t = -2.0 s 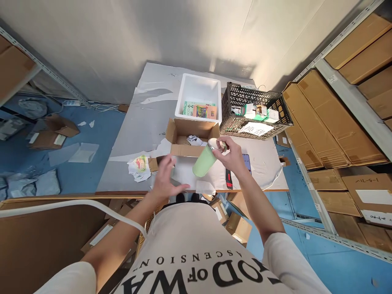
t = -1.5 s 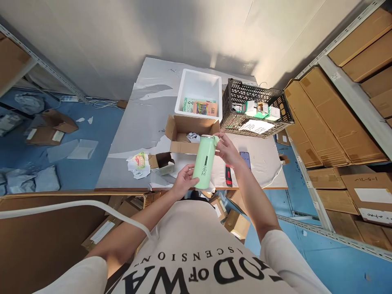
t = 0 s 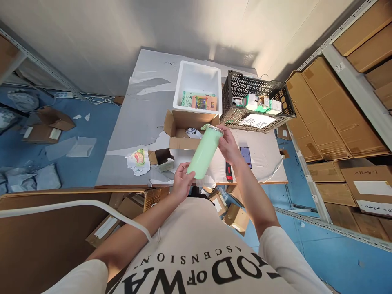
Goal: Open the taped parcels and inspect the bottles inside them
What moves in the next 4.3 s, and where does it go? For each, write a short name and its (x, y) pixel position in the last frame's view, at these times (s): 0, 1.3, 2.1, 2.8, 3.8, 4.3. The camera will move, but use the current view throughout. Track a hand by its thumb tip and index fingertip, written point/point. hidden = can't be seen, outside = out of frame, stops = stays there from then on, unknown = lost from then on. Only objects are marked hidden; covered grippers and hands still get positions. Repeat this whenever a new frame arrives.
mint green bottle: (204, 153) (210, 156) (202, 158) (167, 146) (158, 157) (157, 159)
small green and white bottle box: (163, 160) (163, 160) (163, 160) (152, 161) (143, 157) (146, 157)
left hand: (195, 172)/(191, 166) (195, 172)/(201, 170) (187, 170)/(198, 169) (169, 167)/(157, 148) (167, 168)/(155, 151) (165, 170)/(153, 160)
right hand: (219, 138)/(216, 128) (237, 135)/(223, 131) (212, 142)/(216, 135) (174, 142)/(180, 130) (164, 164)/(158, 159) (159, 168)/(160, 166)

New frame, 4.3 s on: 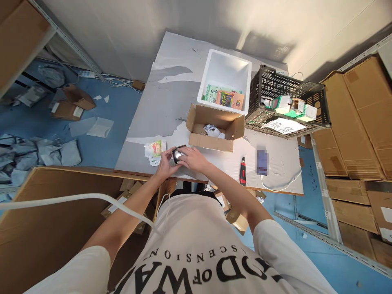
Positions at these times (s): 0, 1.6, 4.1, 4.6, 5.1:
small green and white bottle box: (176, 158) (228, 160) hidden hidden hidden
brown cardboard parcel with loose flaps: (214, 129) (214, 129) (214, 153) (212, 161) (215, 156)
left hand: (184, 167)/(173, 154) (218, 170)/(222, 153) (193, 168)/(190, 158) (198, 158)/(192, 156) (205, 161)/(204, 159)
right hand: (179, 164)/(179, 161) (228, 168)/(229, 161) (229, 172)/(229, 167) (233, 162)/(233, 166) (240, 173)/(247, 168)

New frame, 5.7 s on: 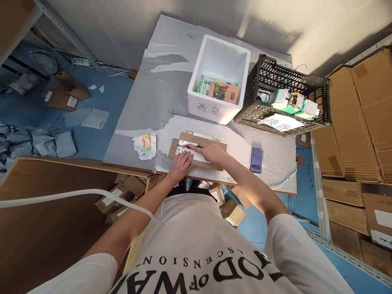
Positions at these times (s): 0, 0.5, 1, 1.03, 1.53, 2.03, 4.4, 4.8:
red and black utility knife: (195, 147) (210, 151) (241, 164) (245, 163) (236, 162) (236, 167) stops
crumpled colorful printed wrapper: (145, 145) (145, 145) (145, 145) (145, 145) (145, 145) (145, 145) (229, 198) hidden
left hand: (192, 165)/(194, 156) (193, 165)/(194, 156) (192, 165)/(195, 156) (193, 165)/(195, 156) (192, 167)/(195, 156) (172, 158)/(168, 147) (224, 187)/(222, 180) (200, 160)/(200, 148)
right hand: (202, 153)/(188, 145) (218, 157)/(204, 151) (256, 173)/(240, 161) (257, 173)/(244, 160) (234, 172)/(237, 162) (215, 160)/(220, 151) (236, 204)/(241, 200) (200, 164)/(211, 153)

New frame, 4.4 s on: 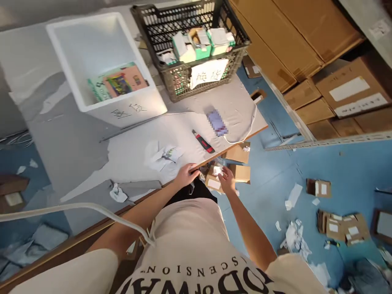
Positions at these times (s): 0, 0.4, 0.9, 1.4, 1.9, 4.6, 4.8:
crumpled white paper: (163, 155) (162, 156) (219, 173) (216, 178) hidden hidden hidden
left hand: (198, 170)/(196, 165) (165, 162)/(158, 151) (211, 179)/(215, 170) unknown
right hand: (219, 175)/(223, 168) (168, 166)/(172, 148) (209, 180)/(220, 168) (224, 180)/(230, 169) (139, 170)/(132, 160) outside outside

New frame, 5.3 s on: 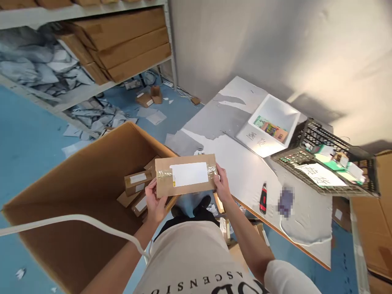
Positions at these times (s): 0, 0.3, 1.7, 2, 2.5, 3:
taped cardboard parcel with white labels: (186, 175) (234, 170) (245, 173) (247, 172) (243, 169) (242, 169)
left hand: (167, 192)/(158, 182) (217, 176)/(209, 166) (228, 174)/(228, 168) (231, 167)/(227, 168) (231, 159)/(223, 165) (223, 172)/(223, 168)
right hand: (215, 175)/(215, 163) (258, 181)/(257, 172) (252, 192)/(255, 186) (264, 186)/(258, 186) unknown

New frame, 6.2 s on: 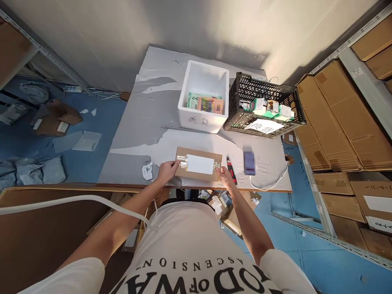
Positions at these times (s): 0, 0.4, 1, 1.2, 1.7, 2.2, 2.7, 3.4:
red and black utility knife: (232, 171) (232, 171) (235, 158) (198, 156) (180, 159) (213, 161) (230, 166) (234, 171)
left hand: (180, 161)/(178, 168) (181, 159)/(178, 167) (191, 177)/(195, 169) (191, 176)/(195, 169) (191, 176)/(195, 170) (191, 176)/(195, 170) (191, 176)/(194, 170) (196, 179)/(195, 151)

